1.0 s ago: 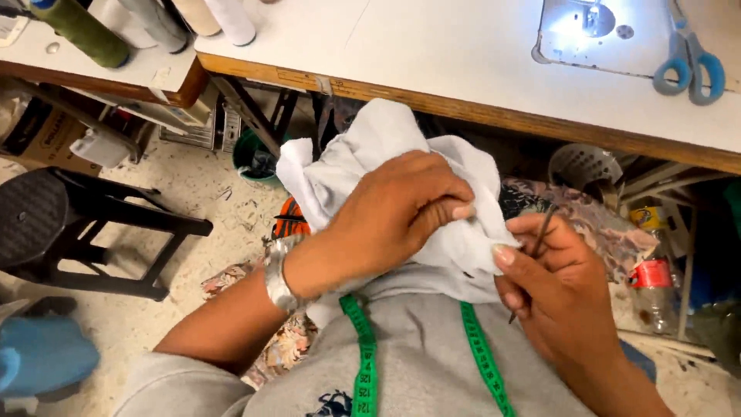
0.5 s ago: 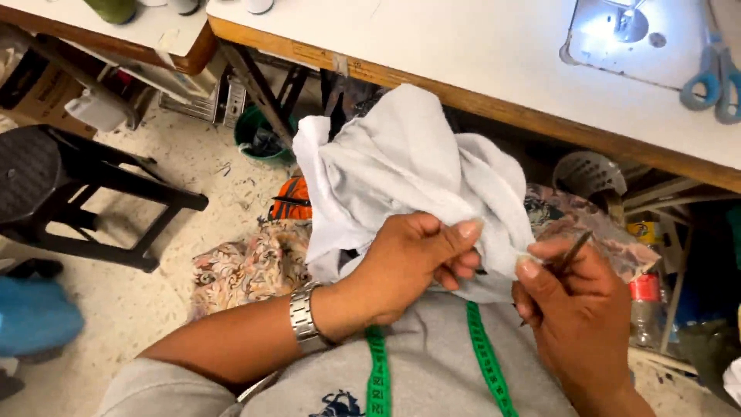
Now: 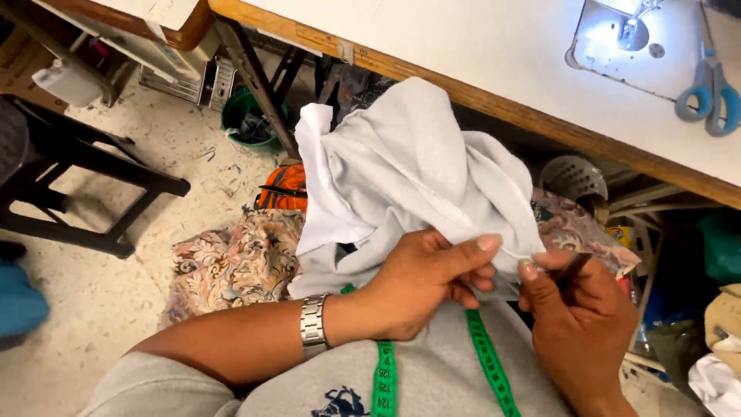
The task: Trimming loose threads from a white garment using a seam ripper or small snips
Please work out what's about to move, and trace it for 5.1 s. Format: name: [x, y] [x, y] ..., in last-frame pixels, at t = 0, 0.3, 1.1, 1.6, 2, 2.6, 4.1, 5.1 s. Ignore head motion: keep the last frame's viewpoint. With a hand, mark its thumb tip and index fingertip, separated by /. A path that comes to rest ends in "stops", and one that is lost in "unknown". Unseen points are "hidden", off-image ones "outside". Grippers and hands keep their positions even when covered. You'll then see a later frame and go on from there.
white garment: [405, 185] [408, 187] [400, 189] [430, 189] [422, 185] [418, 184] [427, 191] [425, 185]
thin metal seam ripper: [570, 272] [580, 288] [491, 210] [584, 252] [548, 245] [541, 247] [545, 273] [610, 194]
left hand: [494, 241]/[492, 261] [486, 253]/[485, 264] [493, 236]/[496, 245] [525, 249]/[520, 268] [525, 246]/[514, 268] [524, 252]/[510, 273] [524, 275]/[492, 295] [499, 256]/[464, 275]
right hand: [529, 265]/[541, 261] [545, 275]/[553, 266] [482, 231]/[490, 243] [602, 268]/[606, 238] [592, 276]/[566, 240] [574, 274]/[554, 246] [581, 304]/[559, 267] [564, 213]/[532, 175]

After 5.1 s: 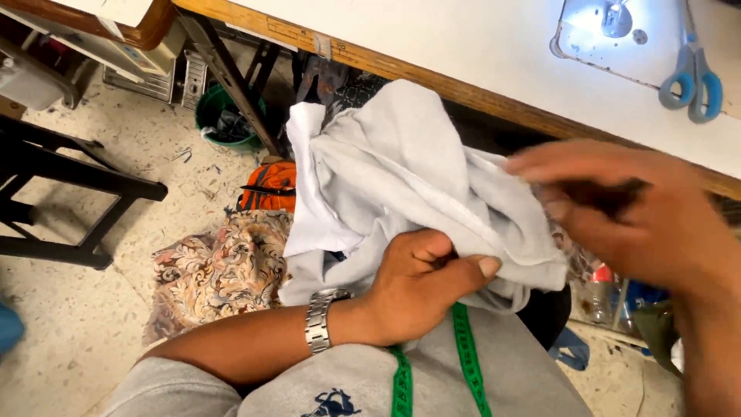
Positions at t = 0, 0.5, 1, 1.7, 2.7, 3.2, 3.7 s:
white garment: [411, 191] [392, 176] [428, 197] [414, 182] stops
thin metal seam ripper: [602, 195] [593, 239] [586, 273] [539, 250] [543, 258] [517, 229] [524, 239]
left hand: [491, 263]/[455, 284] [499, 232]/[475, 241] [442, 280]/[470, 267] [468, 266]/[465, 260] [475, 247]/[463, 267] [472, 240]/[466, 253] [461, 243]/[448, 252]
right hand: [555, 214]/[521, 177] [485, 241]/[499, 252] [561, 268]/[558, 244] [509, 241]/[507, 249] [509, 246]/[498, 251] [480, 237]/[473, 226] [493, 239]/[487, 235]

